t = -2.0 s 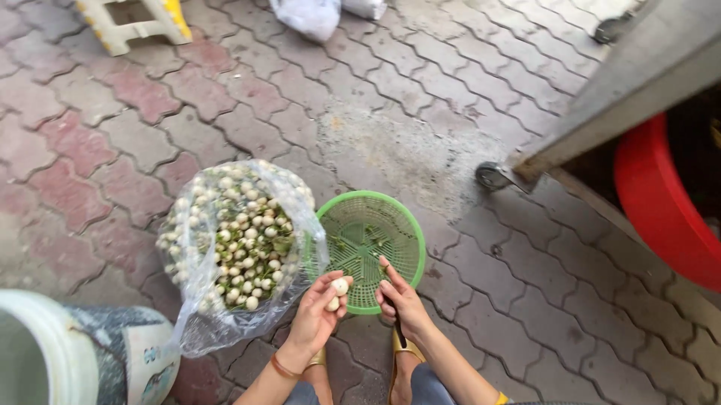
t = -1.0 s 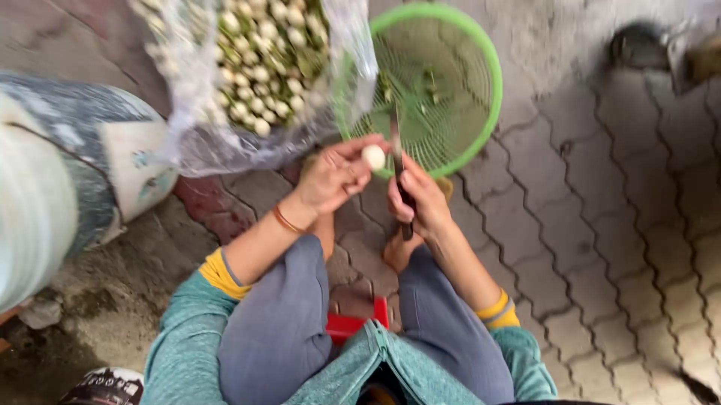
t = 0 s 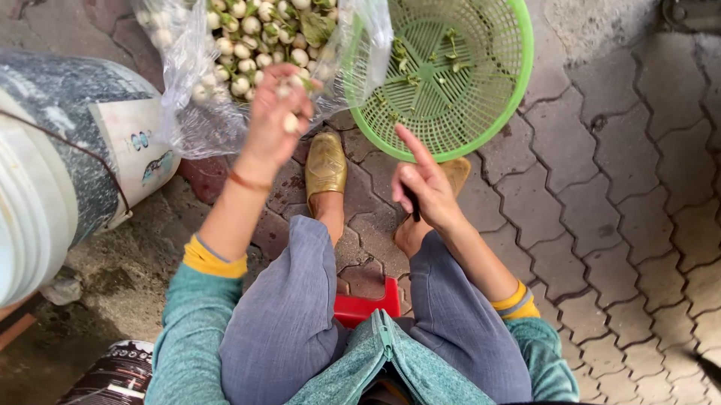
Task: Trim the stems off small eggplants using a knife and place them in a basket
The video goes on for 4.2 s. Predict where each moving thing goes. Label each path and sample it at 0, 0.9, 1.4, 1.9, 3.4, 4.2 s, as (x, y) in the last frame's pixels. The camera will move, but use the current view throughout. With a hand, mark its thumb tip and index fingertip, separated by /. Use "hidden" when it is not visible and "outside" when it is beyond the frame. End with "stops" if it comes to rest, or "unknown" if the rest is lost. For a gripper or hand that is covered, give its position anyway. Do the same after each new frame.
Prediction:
dark-handled knife: (410, 194) (397, 177) (416, 175) (398, 152) (419, 178) (436, 147)
handful of small white eggplants: (291, 107) (367, 179) (377, 144) (374, 153) (376, 143) (234, 47)
left hand: (302, 86)/(295, 69) (385, 181)/(387, 166) (390, 156)/(389, 147) (397, 160)/(391, 147) (394, 139)/(399, 120) (255, 56)/(243, 45)
right hand: (404, 169)/(399, 128) (399, 194)/(396, 159) (405, 184)/(397, 141) (408, 171)/(402, 148) (418, 167)/(409, 128) (434, 144)/(433, 111)

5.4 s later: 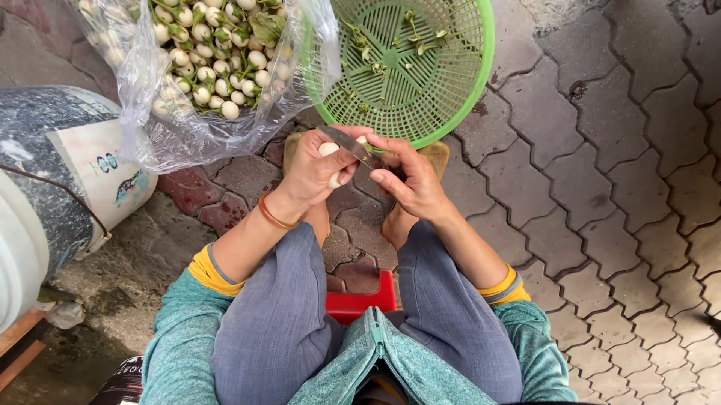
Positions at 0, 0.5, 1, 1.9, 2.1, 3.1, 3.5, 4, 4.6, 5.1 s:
dark-handled knife: (363, 155) (388, 162) (415, 148) (408, 165) (408, 171) (398, 183) (376, 168) (378, 161) (412, 161) (375, 149)
handful of small white eggplants: (337, 156) (348, 148) outside hidden hidden hidden hidden hidden hidden hidden
small white eggplant: hidden hidden hidden hidden (230, 107) (372, 139) (364, 144) (372, 154) (363, 111) (367, 129)
left hand: (357, 152)/(364, 133) (361, 134)/(369, 118) outside (245, 108)/(239, 94) (233, 114)/(233, 98) (366, 145)/(370, 130) (364, 154)/(372, 137) (373, 160)/(378, 151) (359, 126)/(360, 98) (366, 142)/(366, 111)
right hand: (372, 173)/(369, 135) (389, 165)/(377, 125) (408, 118)/(420, 82) (399, 140)/(402, 103) (398, 145)/(400, 108) (388, 178)/(378, 128) (385, 186)/(376, 148) (388, 178)/(378, 151) (404, 146)/(416, 96) (382, 167)/(377, 120)

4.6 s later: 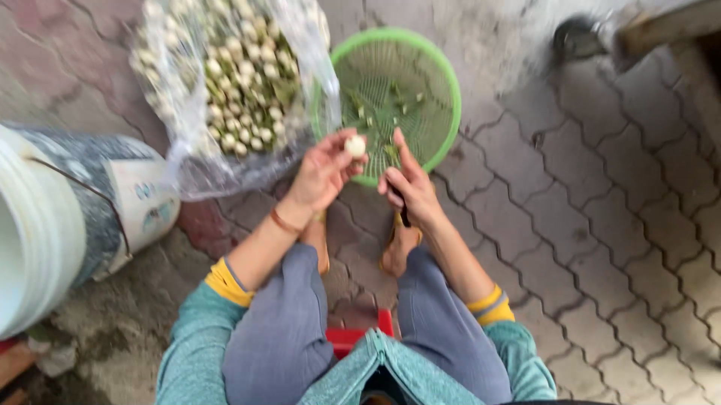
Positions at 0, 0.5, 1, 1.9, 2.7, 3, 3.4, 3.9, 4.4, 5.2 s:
dark-handled knife: (398, 186) (365, 173) (381, 169) (365, 185) (399, 193) (391, 159) (395, 205) (367, 184) (374, 187) (356, 184)
small white eggplant: (355, 145) (359, 158) (359, 167) (359, 169) (351, 163) (346, 148) (355, 155) (359, 165) (371, 170) (356, 171)
left hand: (351, 156)/(352, 135) (357, 168)/(357, 144) (359, 172)/(359, 150) (361, 181)/(356, 159) (355, 172)/(352, 144) (346, 157)/(346, 137) (353, 163)/(357, 145) (358, 174)/(358, 155) (366, 178)/(368, 161) (349, 175)/(353, 156)
right hand: (390, 172)/(398, 133) (371, 188)/(366, 149) (385, 177)/(373, 151) (369, 198)/(366, 160) (392, 171)/(391, 142) (389, 164)/(389, 141) (384, 180)/(380, 143) (370, 194)/(365, 155) (379, 178)/(372, 164) (364, 198)/(362, 153)

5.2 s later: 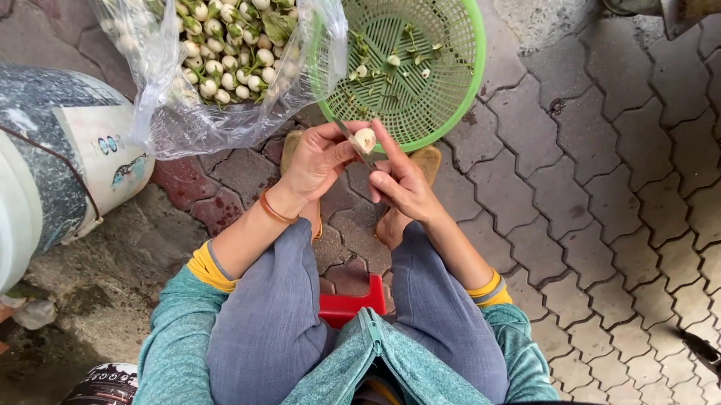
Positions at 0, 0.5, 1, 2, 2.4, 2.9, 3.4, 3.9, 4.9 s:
dark-handled knife: (365, 158) (362, 145) (400, 136) (400, 180) (398, 186) (377, 179) (542, 7) outside (364, 142)
small white eggplant: (364, 139) (367, 150) (367, 147) (371, 114) stops
handful of small white eggplants: hidden hidden hidden hidden hidden hidden (229, 117) (315, 57) (351, 134)
left hand: (357, 146)/(362, 122) (365, 160)/(364, 135) (363, 153)/(367, 129) (277, 93)/(276, 80) (232, 101)/(240, 86) (250, 104)/(259, 86) (224, 90)/(225, 79) (311, 32)/(318, 20) (360, 132)/(363, 113)
right hand: (373, 175)/(375, 121) (372, 165)/(370, 132) (403, 141)/(387, 117) (393, 159)/(376, 138) (387, 160)/(370, 143) (363, 157)/(353, 133) outside outside (371, 157)/(363, 120)

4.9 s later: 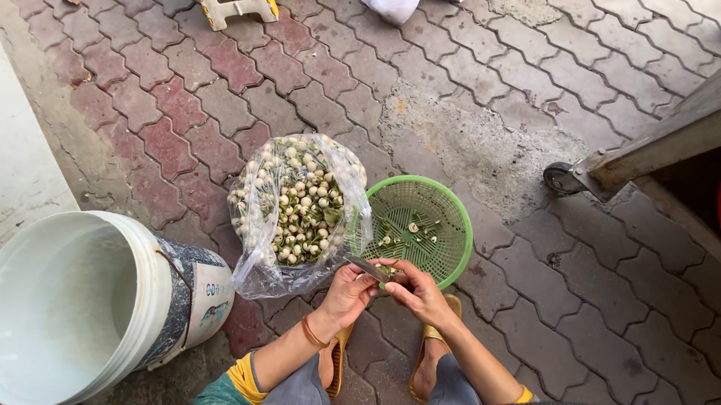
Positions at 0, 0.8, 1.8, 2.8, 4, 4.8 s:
dark-handled knife: (380, 276) (425, 290) (406, 287) (406, 274) (385, 276) (414, 279)
handful of small white eggplants: (373, 276) (377, 267) (385, 260) hidden (371, 273) (381, 269)
left hand: (379, 273)/(382, 262) (383, 268)/(382, 257) (380, 264)/(386, 254) (335, 242)/(318, 240) (376, 279)/(380, 268) (381, 272)/(388, 261)
right hand: (385, 287)/(378, 261) (414, 268)/(419, 244) (403, 281)/(393, 252) (405, 270)/(395, 260) (388, 287)/(386, 259) (416, 269)/(408, 258)

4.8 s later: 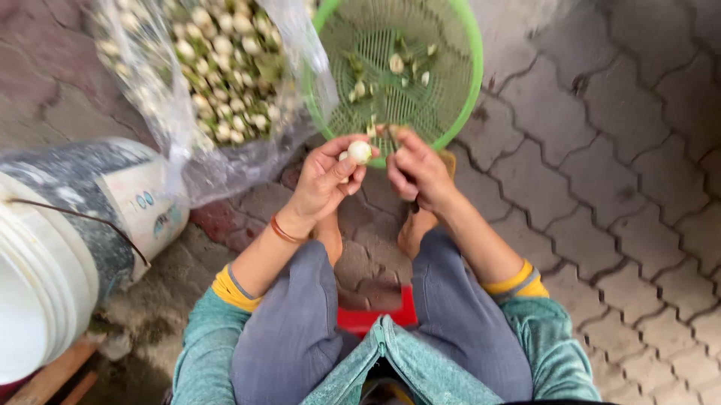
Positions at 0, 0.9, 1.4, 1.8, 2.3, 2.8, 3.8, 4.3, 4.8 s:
dark-handled knife: (401, 163) (399, 137) (390, 161) (382, 154) (387, 145) (397, 157) (386, 173) (376, 178) (368, 166)
handful of small white eggplants: (356, 153) (356, 130) (357, 134) (353, 134) (308, 140) (309, 141) (310, 141) (337, 157) (347, 170)
left hand: (356, 159)/(364, 138) (353, 133)/(364, 112) (353, 133)/(364, 121) (353, 140)/(356, 122) (308, 135)/(312, 130) (259, 108)/(266, 102) (308, 128)/(314, 114) (357, 156)/(357, 146) (362, 164)/(362, 163)
right hand: (403, 151)/(393, 134) (396, 125)/(388, 116) (386, 153)/(373, 120) (384, 155)/(369, 121) (386, 148)/(372, 120) (395, 152)/(382, 126) (380, 162)/(371, 125) (375, 183)/(361, 142) (377, 179)/(369, 160)

